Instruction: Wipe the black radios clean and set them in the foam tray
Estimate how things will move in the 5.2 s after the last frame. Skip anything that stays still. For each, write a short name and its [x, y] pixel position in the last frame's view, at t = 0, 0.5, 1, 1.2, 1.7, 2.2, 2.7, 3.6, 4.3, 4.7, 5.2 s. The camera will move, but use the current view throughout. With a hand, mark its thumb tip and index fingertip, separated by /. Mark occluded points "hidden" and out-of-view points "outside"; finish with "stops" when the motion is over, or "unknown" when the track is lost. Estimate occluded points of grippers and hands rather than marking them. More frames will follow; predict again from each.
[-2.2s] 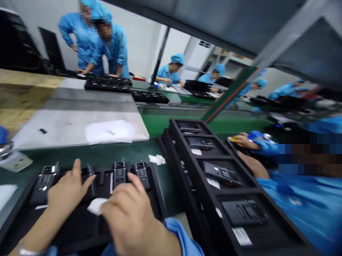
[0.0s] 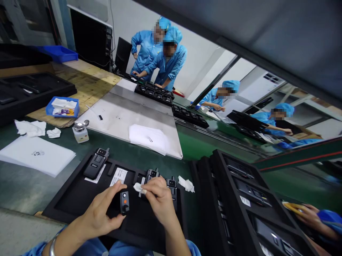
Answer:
white wiping cloth: [139, 188] [134, 192] [124, 206] [130, 210] [158, 196] [174, 203] [176, 204] [164, 198] [160, 209] [163, 204] [183, 207]
black handheld radio: [124, 202] [126, 205] [125, 211] [129, 216] [125, 199] [132, 175] [128, 175] stops
black handheld radio: [151, 179] [151, 179] [151, 179] [151, 179] [151, 179] [151, 179] [151, 183] [160, 220] [155, 214] [156, 214] [151, 210]
left hand: [120, 207]/[119, 182] [121, 208]/[119, 183] [120, 209]/[121, 186] [122, 212]/[125, 191] [122, 205]/[119, 180] [138, 164]/[133, 150] [162, 174]/[158, 156] [150, 219]/[163, 198] [151, 214]/[158, 190] [151, 215]/[159, 190] [147, 214]/[152, 188]
right hand: [146, 186]/[140, 187] [140, 193]/[135, 193] [131, 205]/[123, 209] [138, 208]/[130, 214] [164, 199]/[159, 198] [177, 205]/[173, 203] [182, 208]/[177, 205] [172, 199]/[164, 198] [169, 207]/[165, 209] [171, 206]/[167, 206] [189, 209]/[186, 207]

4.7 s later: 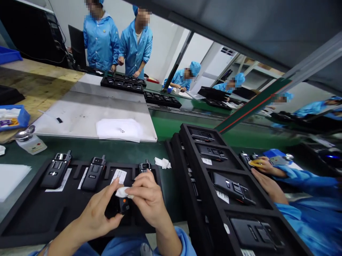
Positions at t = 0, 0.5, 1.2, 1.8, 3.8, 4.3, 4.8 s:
white wiping cloth: [122, 192] [150, 188] [163, 187] [163, 186] [166, 182] [164, 181] [168, 183]
black handheld radio: [123, 203] [118, 201] [119, 200] [119, 194] [122, 173] stops
black handheld radio: [145, 171] [145, 171] [145, 171] [145, 171] hidden hidden [139, 188]
left hand: [117, 206]/[116, 180] [113, 206]/[110, 180] [115, 205]/[111, 182] [116, 198]/[112, 175] unknown
right hand: [132, 191]/[126, 193] [155, 188]/[152, 187] [168, 187]/[167, 185] [169, 186]/[167, 184] [172, 186]/[168, 179] [166, 186]/[164, 179] [171, 182]/[168, 181]

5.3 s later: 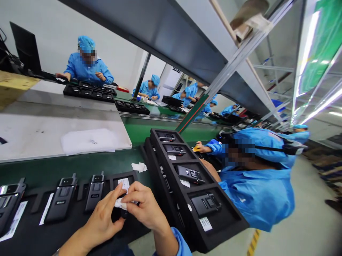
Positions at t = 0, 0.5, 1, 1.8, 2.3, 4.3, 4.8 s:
white wiping cloth: [120, 204] [129, 190] [135, 185] [145, 188] [144, 186] hidden outside
black handheld radio: [123, 210] [123, 205] [121, 203] [120, 200] [121, 202] [124, 179] [124, 179]
left hand: [118, 212]/[121, 185] [118, 209]/[118, 180] [118, 207]/[117, 178] [121, 202]/[115, 175] [122, 203]/[118, 177] outside/[1, 249] outside
right hand: [125, 202]/[120, 204] [131, 188]/[130, 188] [134, 182]/[133, 185] [147, 189]/[144, 189] [147, 189]/[144, 188] unknown

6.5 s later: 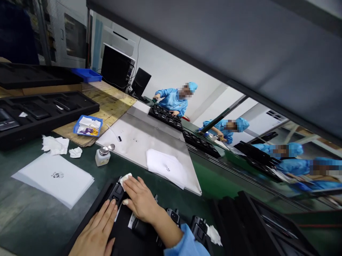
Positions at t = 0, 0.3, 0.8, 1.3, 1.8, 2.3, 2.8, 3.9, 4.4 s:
white wiping cloth: [126, 179] [127, 183] [126, 179] [120, 176] [113, 195] [111, 200] [112, 204] [148, 195] [159, 204]
left hand: [108, 232]/[118, 209] [109, 230]/[119, 208] [110, 226]/[119, 207] [109, 225]/[120, 206] [111, 235]/[114, 217] [109, 234]/[114, 218] [109, 234]/[114, 218] [140, 254]/[154, 239] [139, 252]/[153, 242]
right hand: [123, 202]/[121, 184] [124, 201]/[121, 186] [129, 194]/[122, 186] [122, 188]/[119, 184] [120, 202]/[113, 197] [115, 203]/[111, 200] [116, 202]/[112, 200] [154, 201]/[148, 199] [160, 200]/[154, 197]

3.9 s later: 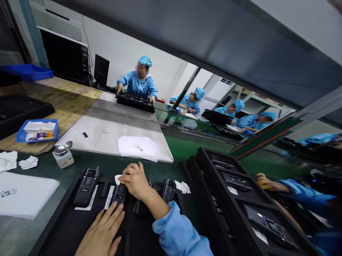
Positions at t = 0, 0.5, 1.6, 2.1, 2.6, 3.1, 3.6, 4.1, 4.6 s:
white wiping cloth: [118, 179] [129, 183] [128, 194] [116, 200] [127, 200] [145, 184] [147, 181] [155, 185] [146, 200]
left hand: [116, 230]/[127, 213] [115, 228]/[127, 215] [116, 230]/[125, 217] [115, 233]/[121, 220] [116, 234]/[121, 221] [143, 239]/[154, 224] [138, 234]/[152, 224] [138, 234]/[151, 226] [139, 238]/[148, 229]
right hand: [124, 182]/[119, 182] [130, 180]/[124, 179] [134, 194]/[125, 191] [122, 207]/[113, 200] [136, 203]/[127, 198] [151, 188]/[147, 188] [151, 185]/[150, 185] [158, 188]/[156, 190] [148, 204]/[144, 204]

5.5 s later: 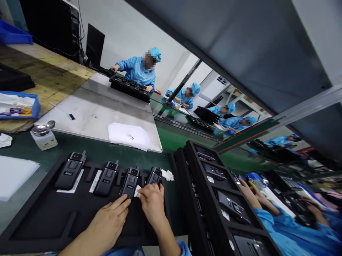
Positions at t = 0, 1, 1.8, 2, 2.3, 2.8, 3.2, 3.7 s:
white wiping cloth: [137, 191] [169, 173] [155, 171] [163, 172] [155, 186] [156, 188] [169, 201] [152, 200]
black handheld radio: [154, 178] [154, 178] [152, 187] [156, 185] stops
left hand: [121, 217]/[132, 211] [151, 212]/[163, 199] [147, 217]/[158, 207] [147, 216]/[159, 207] [150, 216]/[158, 209] [149, 216]/[157, 210] [155, 200]/[156, 197] [155, 195]/[149, 198]
right hand: [143, 192]/[137, 192] [169, 172]/[166, 173] [160, 174]/[157, 172] [165, 175]/[162, 174] [162, 188]/[159, 187] [162, 191]/[160, 191] [171, 199]/[169, 196] [156, 200]/[153, 201]

